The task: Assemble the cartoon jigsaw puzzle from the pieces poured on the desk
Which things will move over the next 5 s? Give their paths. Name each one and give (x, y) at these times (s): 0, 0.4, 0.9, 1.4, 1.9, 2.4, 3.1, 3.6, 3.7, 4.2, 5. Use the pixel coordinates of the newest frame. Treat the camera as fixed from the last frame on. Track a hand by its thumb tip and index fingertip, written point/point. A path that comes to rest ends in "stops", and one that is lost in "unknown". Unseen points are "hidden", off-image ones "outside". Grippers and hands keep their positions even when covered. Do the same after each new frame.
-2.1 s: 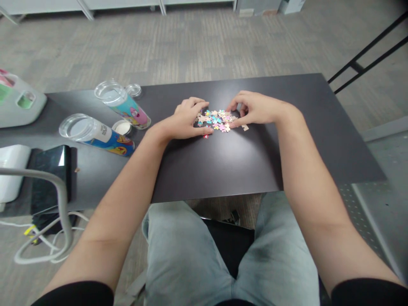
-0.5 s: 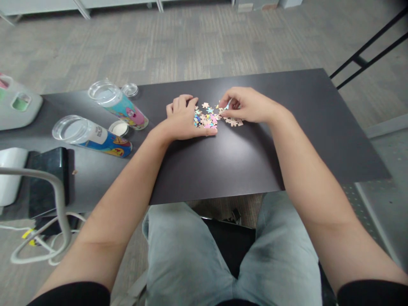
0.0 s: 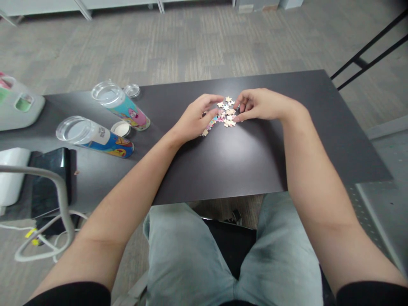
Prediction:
pile of colorful jigsaw pieces: (223, 115) (218, 117) (217, 117) (204, 124) (205, 124) (206, 123) (206, 122) (206, 123) (206, 123) (207, 121) (207, 125)
left hand: (216, 110)/(224, 101) (220, 141)/(210, 98) (204, 87)/(214, 84) (177, 67)/(202, 75) (199, 131)/(193, 124) (198, 117)/(192, 113) (204, 112)/(203, 105) (207, 112)/(204, 105) (209, 112)/(205, 107) (206, 105)/(201, 100) (210, 109)/(206, 108)
right hand: (228, 126)/(233, 113) (225, 96)/(222, 90) (222, 133)/(211, 90) (200, 136)/(193, 110) (203, 119)/(200, 114) (205, 114)/(203, 109) (204, 109)/(205, 107) (200, 115)/(210, 114) (201, 117)/(209, 114) (203, 110)/(210, 112) (201, 120)/(199, 87)

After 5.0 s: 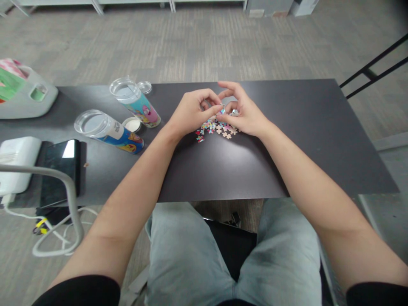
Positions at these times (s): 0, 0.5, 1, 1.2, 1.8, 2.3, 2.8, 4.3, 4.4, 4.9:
pile of colorful jigsaw pieces: (217, 126) (219, 122) (222, 120) (222, 121) (223, 121) (219, 123) (227, 125) (228, 124) (230, 124) (223, 125)
left hand: (222, 110)/(218, 109) (213, 109)/(208, 106) (214, 129)/(214, 118) (213, 126)/(215, 116) (210, 107)/(213, 103) (217, 111)/(212, 106) (215, 129)/(216, 116) (223, 143)/(221, 110) (228, 149)/(226, 110) (218, 90)/(232, 86)
right hand: (212, 121)/(212, 88) (219, 122)/(219, 104) (224, 125)/(224, 116) (225, 124)/(224, 116) (235, 114)/(235, 108) (218, 129)/(217, 117) (224, 111)/(223, 104) (232, 120)/(237, 112) (237, 129)/(246, 118) (228, 137)/(235, 122)

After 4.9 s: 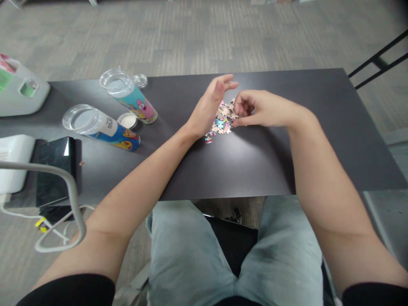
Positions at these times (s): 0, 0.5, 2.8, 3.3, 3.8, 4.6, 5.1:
pile of colorful jigsaw pieces: (222, 120) (208, 123) (208, 96) stops
left hand: (217, 82)/(232, 78) (177, 65)/(205, 71) (321, 303)/(312, 291) (319, 296)/(311, 289) (316, 302)/(315, 303) (321, 305)/(307, 305) outside/(308, 304)
right hand: (228, 133)/(235, 116) (197, 145)/(194, 106) (221, 116)/(224, 114) (222, 115)/(219, 120) (222, 116)/(213, 121) (221, 111)/(212, 112) (220, 113)/(212, 112)

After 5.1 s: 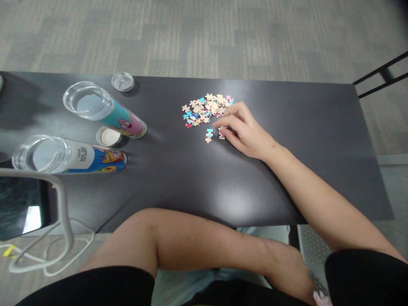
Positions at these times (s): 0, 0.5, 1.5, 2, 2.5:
right hand: (221, 131)/(212, 127) (223, 125)/(218, 121) (227, 133)/(227, 136) (219, 140)/(220, 141) (220, 134)/(220, 136)

